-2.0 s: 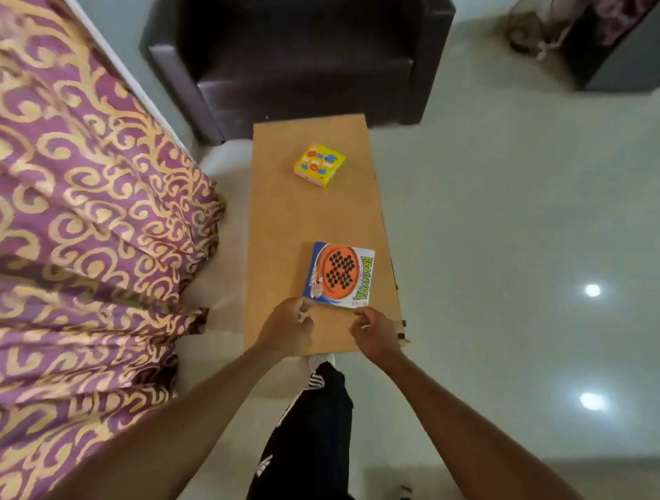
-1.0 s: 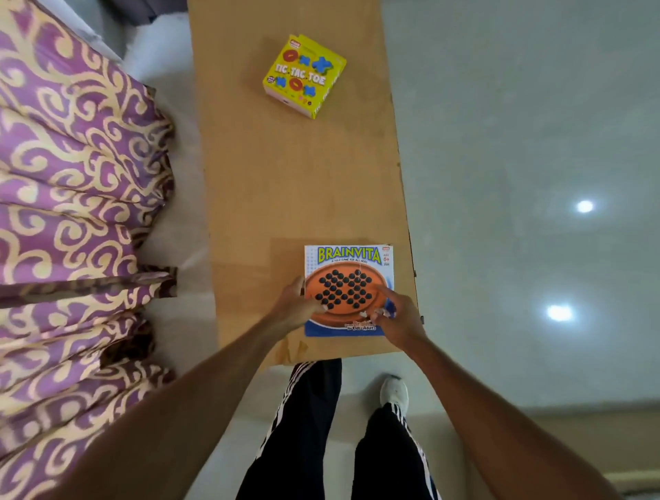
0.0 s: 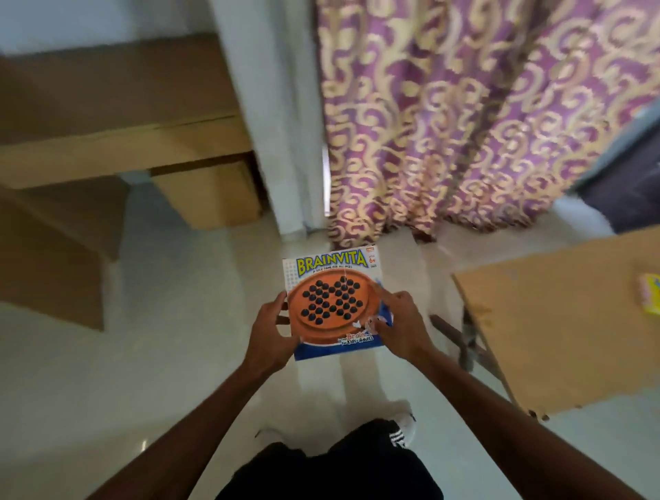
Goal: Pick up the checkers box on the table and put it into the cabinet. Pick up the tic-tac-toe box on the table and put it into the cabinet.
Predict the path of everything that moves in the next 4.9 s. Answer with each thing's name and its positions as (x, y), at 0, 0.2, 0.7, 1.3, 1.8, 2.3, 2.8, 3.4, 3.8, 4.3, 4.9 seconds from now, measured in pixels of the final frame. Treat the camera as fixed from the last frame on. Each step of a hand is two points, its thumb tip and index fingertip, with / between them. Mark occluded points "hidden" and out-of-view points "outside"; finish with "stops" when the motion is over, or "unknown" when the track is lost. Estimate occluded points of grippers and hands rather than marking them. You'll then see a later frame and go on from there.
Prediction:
Brainvita checkers box: (334, 301) (196, 328) outside outside outside outside outside outside outside outside hidden
left hand: (311, 332)/(289, 292) (186, 360)/(157, 325) outside outside outside outside outside outside outside outside outside
right hand: (367, 313)/(371, 284) (247, 331)/(241, 299) outside outside outside outside outside outside outside outside outside

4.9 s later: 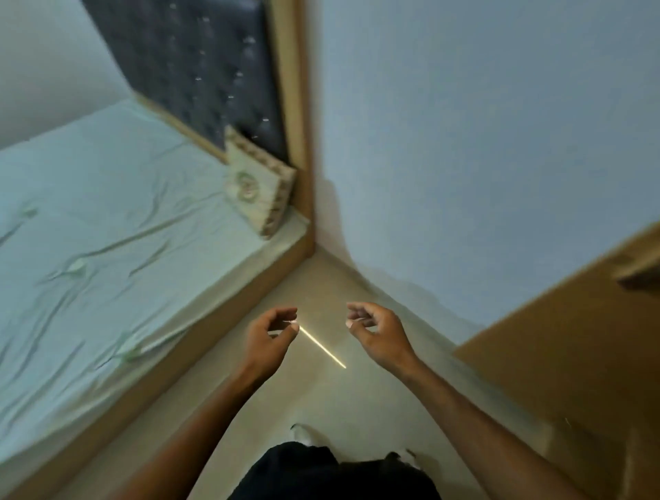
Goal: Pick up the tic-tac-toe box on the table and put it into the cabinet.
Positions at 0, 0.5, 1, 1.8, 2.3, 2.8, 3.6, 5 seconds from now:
left hand: (295, 327)/(298, 312) outside outside unknown
right hand: (349, 324)/(347, 309) outside outside unknown

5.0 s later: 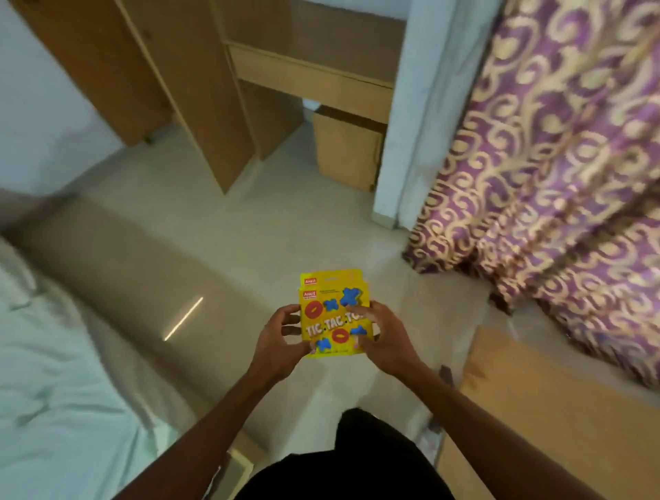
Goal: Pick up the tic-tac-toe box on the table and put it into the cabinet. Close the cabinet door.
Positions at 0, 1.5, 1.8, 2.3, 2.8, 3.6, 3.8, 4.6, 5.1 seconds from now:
yellow tic-tac-toe box: (335, 313) (60, 136) (18, 103) (33, 53) outside outside outside stops
left hand: (316, 349)/(304, 312) (49, 148)/(26, 132) (7, 112)/outside (12, 55)/(2, 40) outside outside outside outside outside
right hand: (362, 339)/(350, 310) (72, 130)/(56, 116) (35, 100)/(16, 85) (40, 53)/(32, 39) outside outside outside outside outside

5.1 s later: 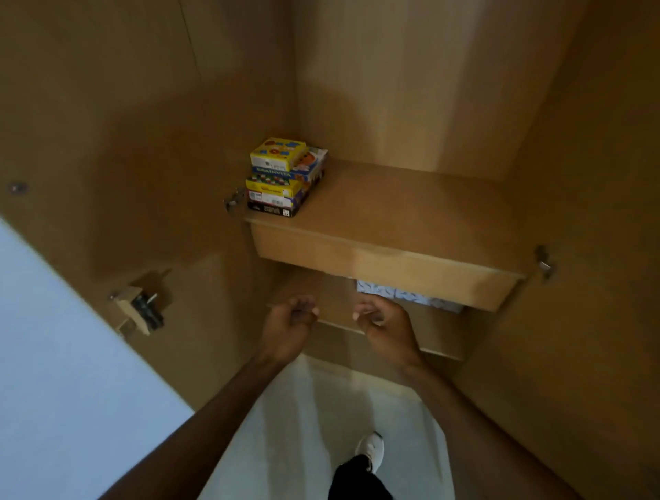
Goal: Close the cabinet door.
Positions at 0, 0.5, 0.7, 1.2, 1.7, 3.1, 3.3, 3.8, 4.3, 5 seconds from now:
wooden cabinet door with metal handle: (598, 289) (598, 289) (598, 289) outside (653, 224) (511, 133) (389, 267) stops
wooden cabinet door with handle and latch: (119, 186) (119, 186) (119, 186) (119, 186) (119, 186) (119, 186) (119, 186) (119, 186) (157, 164) (275, 158)
left hand: (315, 311)/(315, 302) (466, 486)/(463, 463) outside outside (582, 483)/(592, 430) (370, 179)/(380, 184) (338, 212)/(338, 217) (73, 292)/(49, 283) (50, 272)/(70, 260) (282, 222)/(286, 220)
right hand: (355, 317)/(353, 300) outside outside outside (641, 431)/(642, 433) (401, 200)/(399, 196) (376, 221)/(374, 216) (177, 277)/(176, 268) (129, 281)/(140, 260) (306, 244)/(335, 218)

